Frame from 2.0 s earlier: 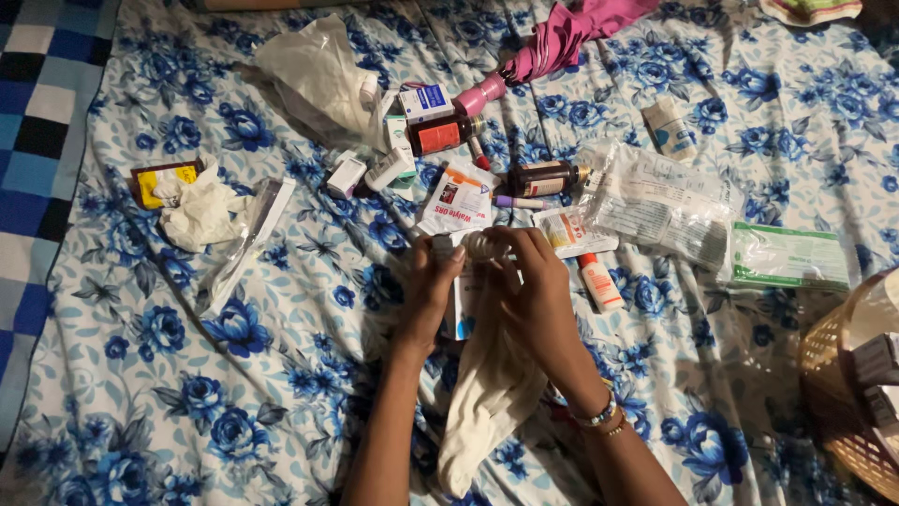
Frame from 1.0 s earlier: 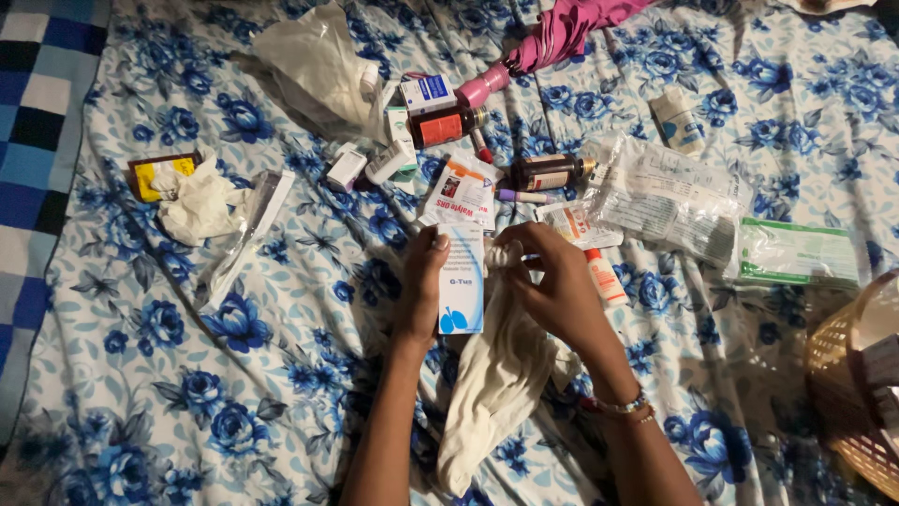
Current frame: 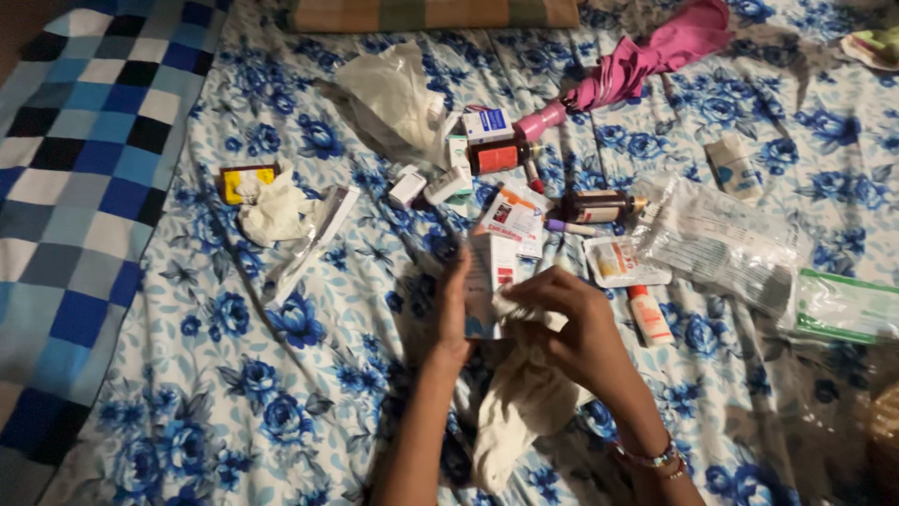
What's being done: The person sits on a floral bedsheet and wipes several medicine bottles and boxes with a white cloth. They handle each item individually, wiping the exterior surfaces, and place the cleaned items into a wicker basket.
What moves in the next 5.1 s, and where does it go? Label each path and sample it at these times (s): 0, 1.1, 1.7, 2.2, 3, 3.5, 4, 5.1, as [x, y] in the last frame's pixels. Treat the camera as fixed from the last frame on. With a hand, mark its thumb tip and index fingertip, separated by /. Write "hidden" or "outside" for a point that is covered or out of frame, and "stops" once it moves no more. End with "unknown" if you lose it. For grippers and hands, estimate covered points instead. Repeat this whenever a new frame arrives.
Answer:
white cloth: [523, 394] [527, 402] [522, 399] [517, 405] [505, 412] [508, 407] [512, 398] [507, 398]
white and blue medicine box: [490, 285] [510, 318] [501, 323] [485, 305] [496, 285] [498, 310] [497, 313] [468, 284]
left hand: [463, 253]/[485, 239] [505, 273]/[517, 265] [501, 285]/[493, 270] [474, 267]/[489, 264] [465, 269]/[490, 262] [490, 273]/[493, 247] [478, 276]/[491, 255] [435, 260]/[457, 245]
right hand: [520, 328]/[513, 298] [550, 300]/[545, 260] [550, 309]/[537, 272] [527, 355]/[517, 330] [507, 340]/[490, 315] [516, 319]/[509, 287] [533, 306]/[526, 262] [518, 347]/[495, 329]

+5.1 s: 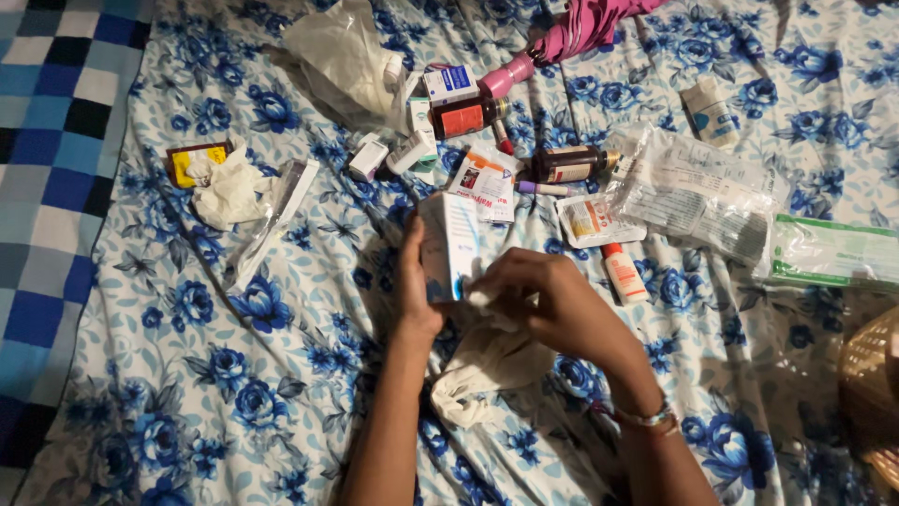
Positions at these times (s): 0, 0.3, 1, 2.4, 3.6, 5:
white cloth: [492, 363] [481, 373] [491, 350] [531, 309] [495, 364] [511, 310]
white and blue medicine box: [449, 247] [440, 238] [478, 286] [493, 281] [495, 265] outside
left hand: [413, 224]/[436, 206] [400, 242]/[440, 227] [489, 278]/[486, 215] [499, 267]/[493, 223] [477, 241]/[488, 239] [518, 268]/[512, 259]
right hand: [502, 310]/[477, 293] [456, 310]/[443, 287] [494, 282]/[490, 229] [553, 252]/[570, 210] [495, 283]/[504, 247] outside

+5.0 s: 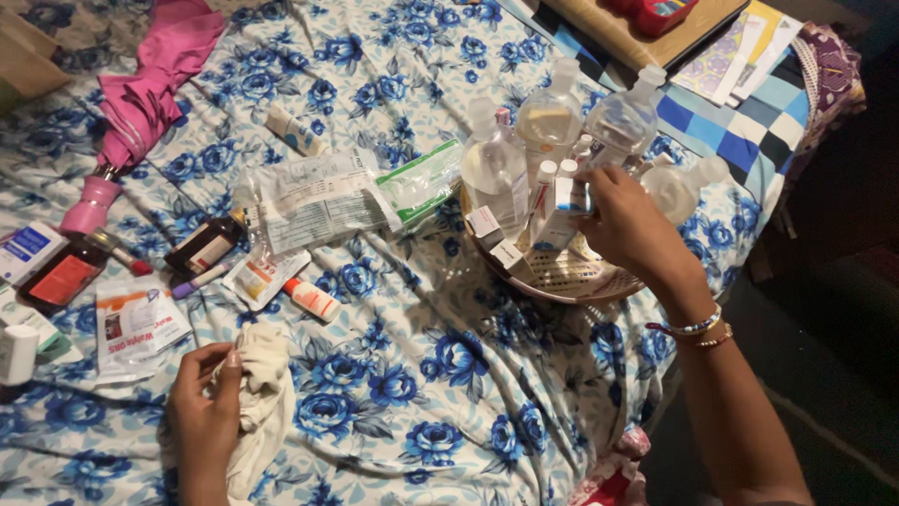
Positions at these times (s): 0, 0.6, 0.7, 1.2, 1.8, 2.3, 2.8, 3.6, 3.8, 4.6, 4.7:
white cloth: [264, 394] [259, 393] [250, 422] [347, 348] [324, 400] [281, 426] [282, 399] [365, 277] [340, 275] [176, 387] [203, 389]
white and blue medicine box: [566, 211] [509, 228] [509, 228] hidden hidden hidden hidden hidden hidden hidden hidden
brown bottle with white label and gold cap: [205, 246] [205, 246] [205, 246] [205, 246] [205, 246] [205, 246] [205, 246] [224, 232] [203, 296] [237, 385] [245, 379]
left hand: [235, 358]/[228, 351] [229, 353]/[221, 356] [233, 358]/[225, 361] [162, 376]/[157, 381] [202, 376]/[191, 363] [206, 409]/[189, 371] [190, 413]/[182, 415] [241, 255]/[200, 228] [238, 310]/[177, 290] [261, 384]/[229, 363] [265, 388]/[234, 365]
right hand: [577, 224]/[578, 180] [310, 377]/[305, 310] [237, 404]/[228, 349] [396, 317]/[376, 300] [318, 325]/[342, 335] [219, 393]/[213, 383] [276, 295]/[263, 316] [405, 216]/[393, 164] [372, 203]/[342, 192] [216, 382]/[199, 371] [230, 371]/[208, 361]

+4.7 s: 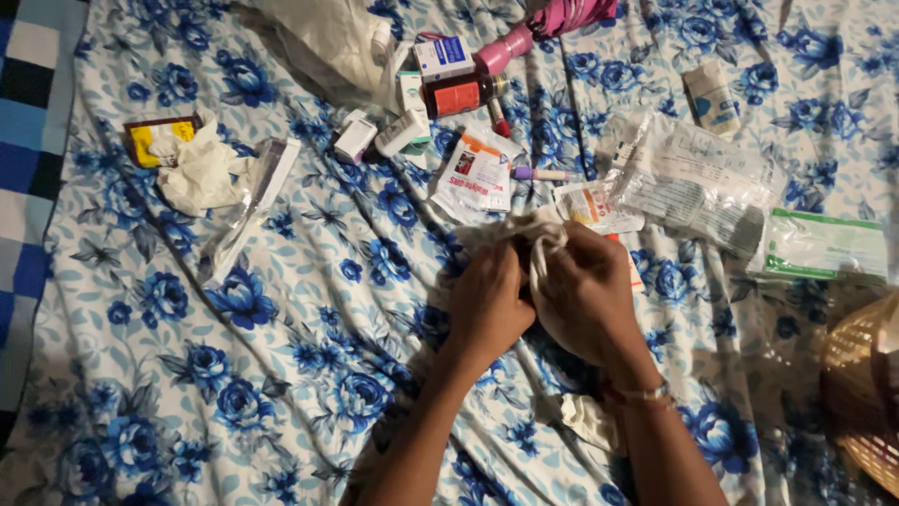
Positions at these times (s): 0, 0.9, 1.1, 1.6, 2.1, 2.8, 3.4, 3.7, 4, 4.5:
white cloth: [545, 260] [543, 227] [551, 223] [562, 268] [560, 266] [600, 330] [614, 335] [572, 340] [604, 332] [608, 338]
brown bottle with white label and gold cap: [521, 267] hidden hidden [528, 244] [522, 243] [519, 238] [511, 258] [533, 274] [518, 255] [504, 244]
left hand: [526, 286]/[521, 251] [517, 272]/[502, 213] [522, 269]/[511, 203] [544, 265]/[530, 191] [540, 266]/[517, 204] [491, 237]/[507, 197] [484, 228]/[499, 202] [494, 240]/[510, 200] [480, 229]/[506, 197] [446, 218]/[486, 193]
right hand: [546, 258]/[536, 237] [532, 240]/[535, 237] [538, 231]/[523, 225] [578, 223]/[544, 219] [569, 219]/[537, 219] [507, 266]/[515, 243] [524, 252]/[513, 242] [513, 280]/[505, 253] [501, 262]/[500, 237] [476, 272]/[474, 222]

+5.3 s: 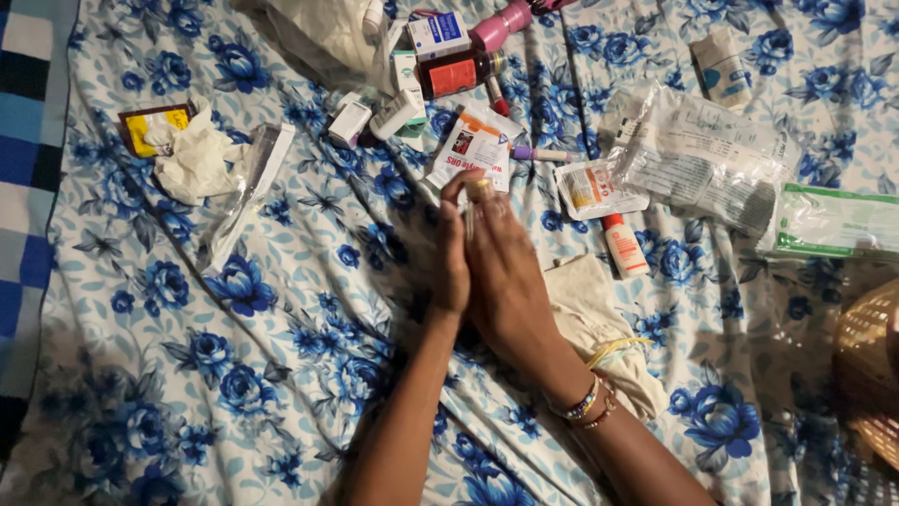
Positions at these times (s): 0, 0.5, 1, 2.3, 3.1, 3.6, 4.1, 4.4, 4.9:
white cloth: [593, 323] [591, 325] [586, 326] [585, 331] [557, 349] [560, 352] [561, 349] [575, 354] [583, 350]
brown bottle with white label and gold cap: [478, 211] [467, 217] [481, 214] [475, 225] [425, 239] [410, 237] [410, 232] [435, 235] [411, 236]
left hand: [443, 207]/[473, 176] [453, 199]/[466, 175] [457, 198]/[480, 169] [455, 209]/[469, 186] [369, 198]/[393, 187] [377, 210]/[404, 212] [373, 205]/[395, 196] [401, 201]/[415, 191] [403, 188]/[419, 186]
right hand: [472, 266]/[471, 211] [490, 247]/[498, 201] [494, 248]/[514, 195] [483, 233]/[481, 237] [446, 282]/[461, 230] [415, 315]/[441, 249] [446, 300]/[454, 243] [452, 276]/[471, 229] [497, 253]/[515, 288]

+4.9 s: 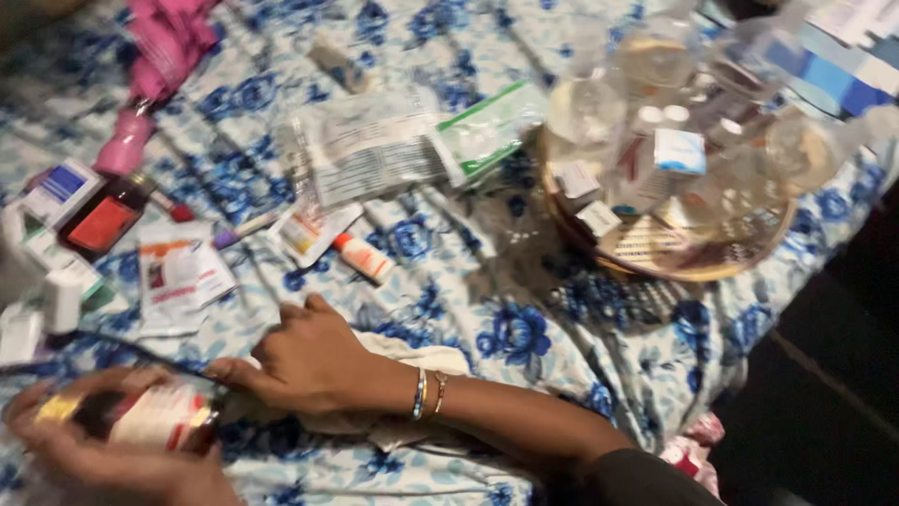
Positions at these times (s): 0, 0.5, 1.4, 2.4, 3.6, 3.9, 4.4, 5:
white cloth: [407, 357] [388, 376] [388, 376] [388, 376] [388, 376] [394, 378] [347, 340] [377, 398]
brown bottle with white label and gold cap: [140, 417] [320, 349] [680, 213] hidden hidden hidden hidden hidden
brown bottle with red label: [107, 219] [107, 219] [107, 219] [107, 219] [199, 332] [239, 341] [250, 298] hidden
left hand: [77, 391]/[111, 364] [283, 374]/[267, 359] [369, 314]/[369, 307] [353, 314]/[356, 309] [175, 374]/[124, 369] [85, 418]/[162, 365] [177, 372]/[213, 328] [219, 370]/[231, 331]
right hand: [223, 375]/[289, 373] [391, 447]/[367, 412] [696, 218]/[680, 202] [558, 268]/[561, 226] [118, 404]/[49, 341] [293, 348]/[299, 329] [245, 429]/[161, 419] [234, 369]/[205, 334]

